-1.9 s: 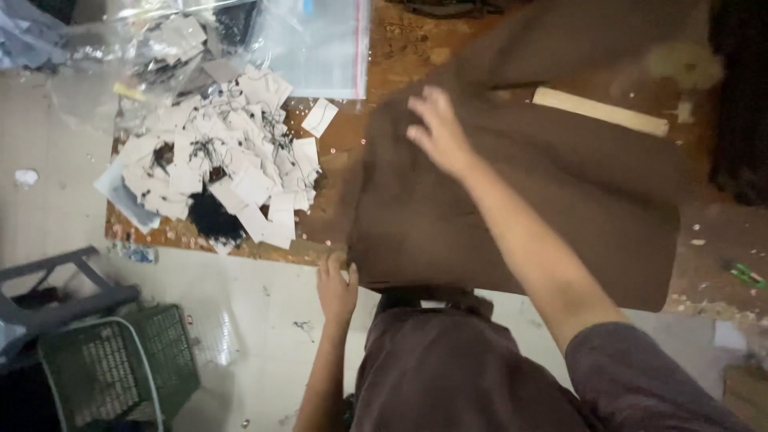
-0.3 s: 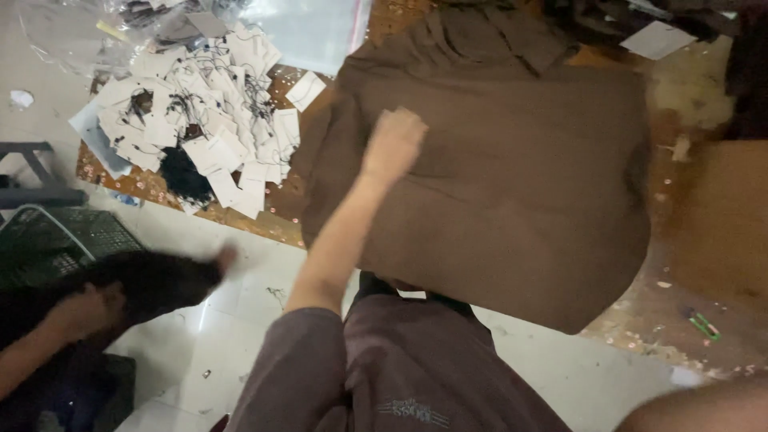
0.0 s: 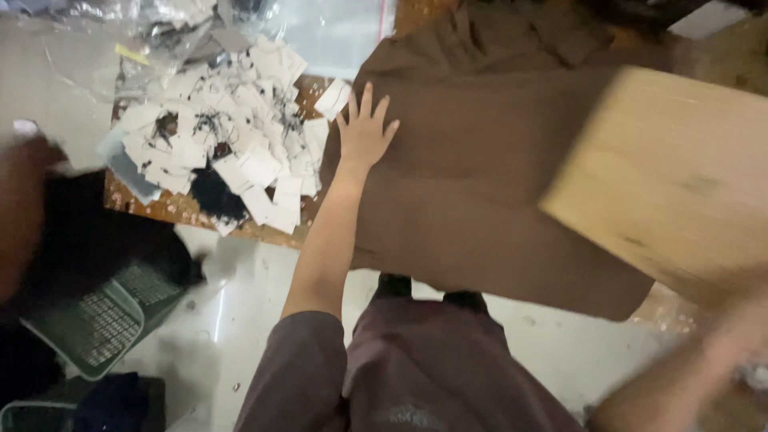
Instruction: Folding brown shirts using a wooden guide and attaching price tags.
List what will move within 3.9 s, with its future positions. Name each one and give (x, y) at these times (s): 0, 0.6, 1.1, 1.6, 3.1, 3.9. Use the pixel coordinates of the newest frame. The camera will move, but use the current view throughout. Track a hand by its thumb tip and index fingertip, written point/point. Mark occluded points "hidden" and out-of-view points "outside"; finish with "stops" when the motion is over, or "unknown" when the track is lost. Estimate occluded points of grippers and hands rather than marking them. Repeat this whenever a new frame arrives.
brown shirt: (492, 174) (492, 174) (492, 174) (515, 227) (514, 169) (520, 141)
wooden folding board: hidden (377, 174) (356, 159) stops
left hand: (393, 122)/(383, 98) (305, 194)/(297, 176) (353, 281)/(338, 263) (347, 284)/(333, 259) (405, 234)/(408, 217) (409, 48)/(394, 26)

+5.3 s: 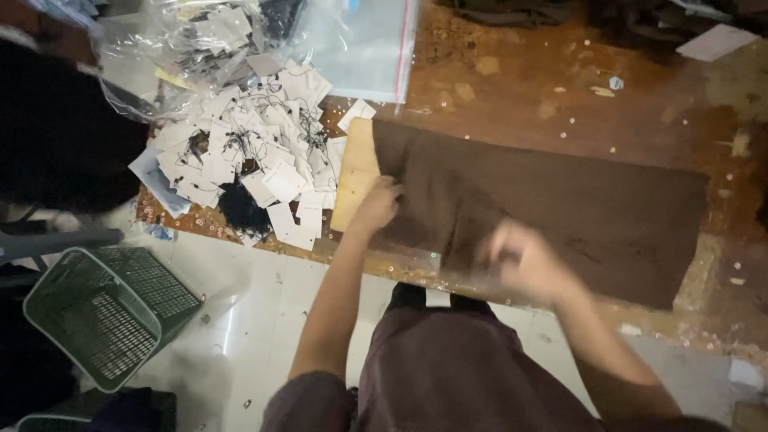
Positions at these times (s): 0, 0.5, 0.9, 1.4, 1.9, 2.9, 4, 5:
brown shirt: (528, 216) (526, 225) (526, 220) (509, 212) stops
left hand: (395, 200)/(402, 194) (400, 197)/(398, 198) (398, 227)/(392, 225) (485, 231)/(469, 209) (605, 251)/(619, 233) (615, 262)/(628, 238) (614, 264)/(625, 242) (613, 258)/(627, 240)
right hand: (489, 260)/(492, 248) (503, 107)/(531, 89) (468, 202)/(477, 183) (544, 188)/(552, 168) (654, 256)/(647, 235) (636, 261)/(648, 243) stops

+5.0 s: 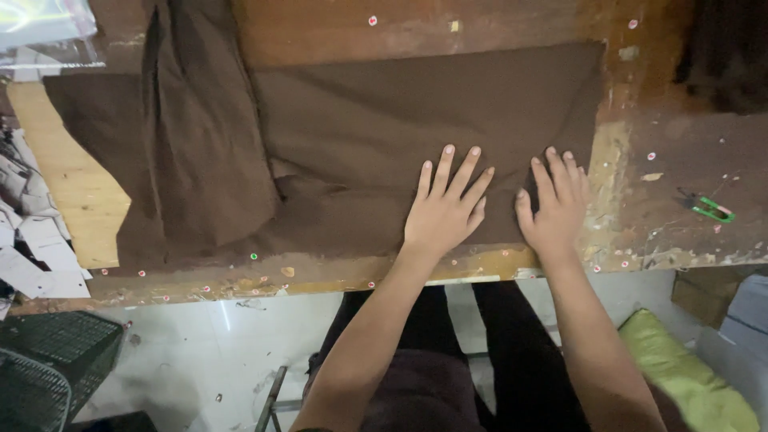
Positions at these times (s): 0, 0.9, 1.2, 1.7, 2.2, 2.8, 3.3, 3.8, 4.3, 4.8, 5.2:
brown shirt: (336, 162) (336, 162) (336, 162) (342, 162) (315, 152) (220, 147) (221, 141) (224, 168) (254, 145) (251, 119) (261, 112)
wooden folding board: (74, 182) (74, 182) (74, 182) (74, 182) (74, 182) (74, 182) (74, 182) (246, 306) (327, 231) (448, 134) (484, 105)
left hand: (482, 198)/(494, 168) (498, 215)/(502, 186) (551, 274)/(545, 217) (556, 244)/(554, 212) (397, 229)/(403, 222) (229, 290)/(257, 263) (97, 269)/(112, 273) (137, 369)/(137, 366) (225, 290)/(218, 280) (242, 255)/(240, 253) (224, 240)/(226, 241)
right hand: (522, 189)/(534, 160) (533, 198)/(537, 173) (557, 124)/(577, 71) (556, 121)/(548, 104) (489, 197)/(447, 187) (185, 217)/(203, 196) (102, 94)/(97, 53) (127, 117)/(117, 128) (348, 208)/(356, 193) (531, 147)/(527, 157) (369, 155)/(375, 110)

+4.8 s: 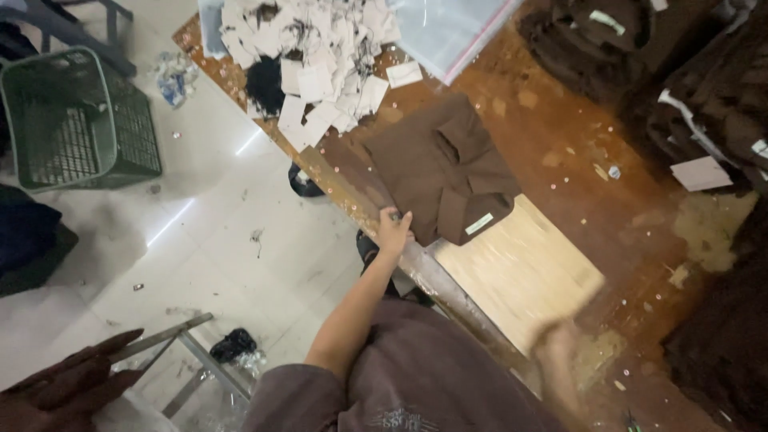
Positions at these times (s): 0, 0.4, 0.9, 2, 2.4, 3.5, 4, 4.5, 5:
brown shirt: (442, 168) (446, 169) (440, 144) (452, 149) stops
wooden folding board: (518, 270) (570, 271) stops
white price tag: hidden hidden hidden hidden hidden (334, 34) (305, 37) (382, 149) (370, 159)
left hand: (408, 214)/(396, 213) (404, 201)/(398, 202) (341, 93)/(342, 93) (331, 19)/(329, 18) (317, 48)/(316, 35) (353, 55)/(352, 47) (332, 58)/(331, 58) (389, 139)/(393, 135) (367, 155)/(372, 144)
right hand: (559, 317)/(553, 320) (522, 231)/(547, 218) (393, 146)/(417, 134) (400, 133)/(423, 122) (399, 136)/(422, 126) (399, 138)/(422, 127) (424, 164)/(440, 144) (377, 164)/(406, 135) (445, 174)/(438, 181)

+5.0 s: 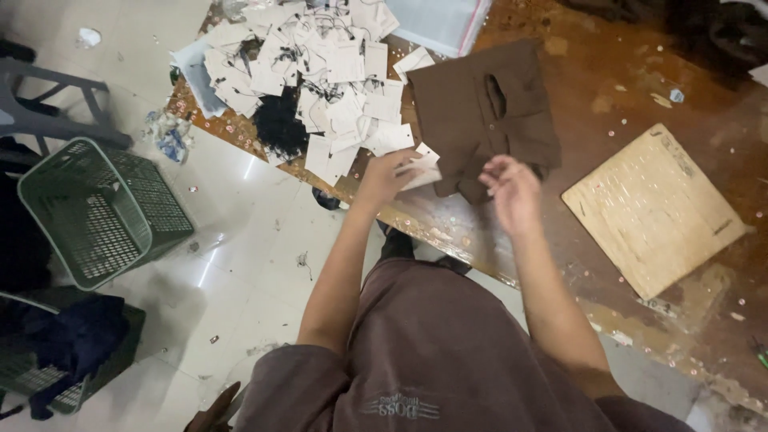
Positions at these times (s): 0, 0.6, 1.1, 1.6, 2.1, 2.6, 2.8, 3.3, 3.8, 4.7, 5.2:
brown shirt: (486, 118) (486, 118) (483, 122) (486, 117) (496, 132) (499, 131) (499, 131) (494, 130) stops
white price tag: (421, 176) (535, 211) (540, 234) (544, 255) (546, 259) hidden hidden hidden (530, 243) hidden hidden
white price tag: (426, 155) (419, 169) stops
left hand: (418, 174)/(419, 161) (371, 137)/(374, 124) (503, 196)/(504, 183) (507, 194)/(504, 189) (511, 200)/(519, 200) (493, 167)/(494, 166) (500, 168)/(500, 164) (504, 194)/(512, 176) (496, 199)/(504, 183) stops
right hand: (507, 167)/(501, 177) (589, 206)/(590, 200) (564, 218)/(562, 216) (510, 197)/(502, 199) (506, 208)/(502, 200) (521, 237)/(517, 228) (539, 231)/(535, 216) (513, 223)/(516, 217) (535, 234)/(538, 226) (501, 206)/(502, 202) (498, 205)/(499, 201)

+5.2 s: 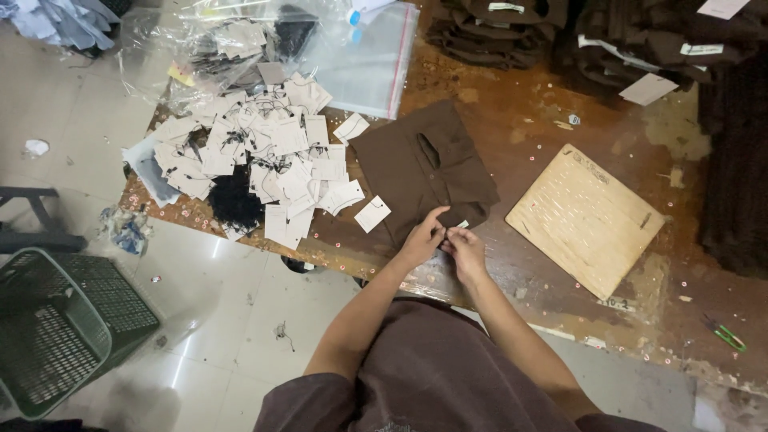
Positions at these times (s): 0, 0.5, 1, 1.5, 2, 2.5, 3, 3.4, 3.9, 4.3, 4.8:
brown shirt: (425, 169) (423, 167) (425, 163) (420, 160) (421, 160) outside outside outside hidden hidden hidden
white price tag: hidden hidden (451, 256) (443, 219) (436, 186) outside outside outside hidden hidden hidden
white price tag: (372, 214) (372, 214) (372, 214) (330, 206) (335, 198) hidden hidden hidden hidden hidden hidden
left hand: (442, 230)/(447, 207) (443, 229)/(449, 208) (450, 225)/(449, 211) (373, 210)/(367, 201) (424, 193)/(392, 200) (761, 217)/(723, 189) outside (751, 214)/(739, 188) outside outside outside
right hand: (449, 232)/(450, 228) (450, 231)/(451, 227) (453, 228)/(450, 226) (459, 245)/(460, 241) (466, 154)/(472, 160) outside outside outside outside outside outside

